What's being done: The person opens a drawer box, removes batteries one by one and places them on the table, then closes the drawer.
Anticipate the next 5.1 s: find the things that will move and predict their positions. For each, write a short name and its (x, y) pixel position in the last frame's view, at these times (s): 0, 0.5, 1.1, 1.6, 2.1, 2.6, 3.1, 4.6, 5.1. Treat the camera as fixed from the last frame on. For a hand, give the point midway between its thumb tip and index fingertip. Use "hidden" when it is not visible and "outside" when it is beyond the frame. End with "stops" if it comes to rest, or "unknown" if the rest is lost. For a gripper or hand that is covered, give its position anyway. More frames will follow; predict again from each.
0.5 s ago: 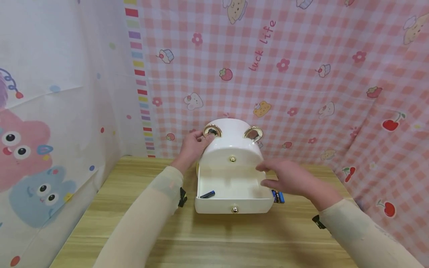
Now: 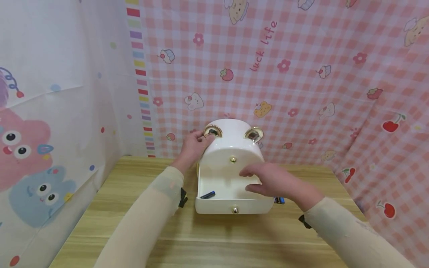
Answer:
blue and black battery: (208, 195) (208, 195) (208, 195) (207, 196) (208, 195) (210, 192) (212, 193) (250, 158) (291, 145)
right hand: (241, 180) (224, 187) (214, 190) (208, 194) (207, 195) (209, 194) (212, 193) (249, 157) (287, 145)

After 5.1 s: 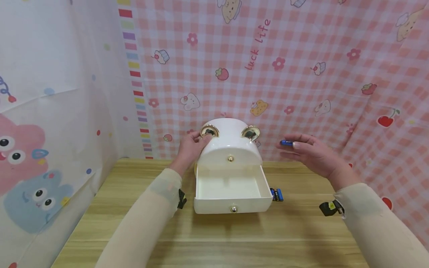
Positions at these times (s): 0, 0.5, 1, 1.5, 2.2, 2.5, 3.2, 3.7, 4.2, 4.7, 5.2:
blue and black battery: (287, 143) (298, 147) (296, 158) (291, 172) (289, 184) (286, 188) (284, 193) stops
right hand: (283, 142) (295, 146) (289, 158) (283, 170) (281, 181) (278, 185) (279, 190) stops

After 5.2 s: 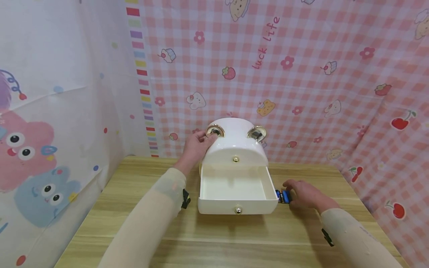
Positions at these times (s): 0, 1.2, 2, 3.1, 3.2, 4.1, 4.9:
right hand: (282, 193) (274, 207) (248, 218) (232, 209) (233, 209) (232, 204) (231, 198)

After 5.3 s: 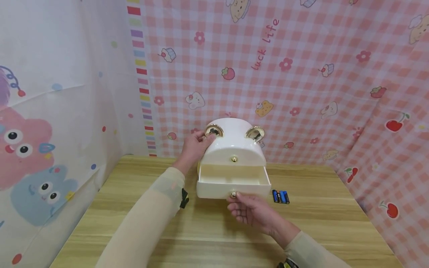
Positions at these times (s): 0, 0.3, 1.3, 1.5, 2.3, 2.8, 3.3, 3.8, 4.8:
white rectangular drawer with gold knob: (234, 183) (233, 182) (233, 178) (232, 178) (232, 174) stops
right hand: (229, 194) (230, 192) (229, 186) (228, 185) (228, 178) (229, 175) (231, 178) (232, 191) (225, 187)

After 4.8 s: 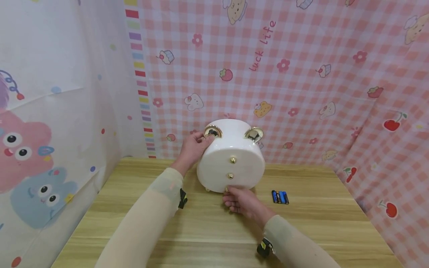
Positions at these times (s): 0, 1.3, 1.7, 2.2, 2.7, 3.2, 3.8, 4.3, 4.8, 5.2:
white curved drawer with gold knob: (229, 187) (229, 188) (229, 189) (230, 191) (230, 193) (231, 195) (230, 197) (231, 199) (231, 201) (232, 203)
right hand: (224, 188) (224, 190) (224, 192) (224, 196) (224, 202) (225, 205) (225, 208) (225, 211) (226, 215) (226, 219)

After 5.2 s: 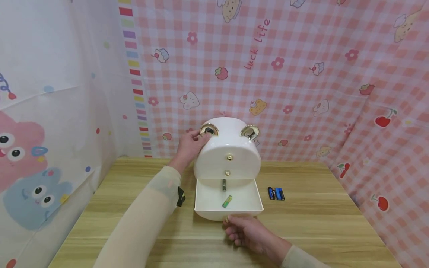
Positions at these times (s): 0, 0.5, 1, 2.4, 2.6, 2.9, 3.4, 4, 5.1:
right hand: (223, 216) (224, 219) (224, 220) (224, 202) (225, 206) (225, 206) (224, 205) (226, 203) (221, 200)

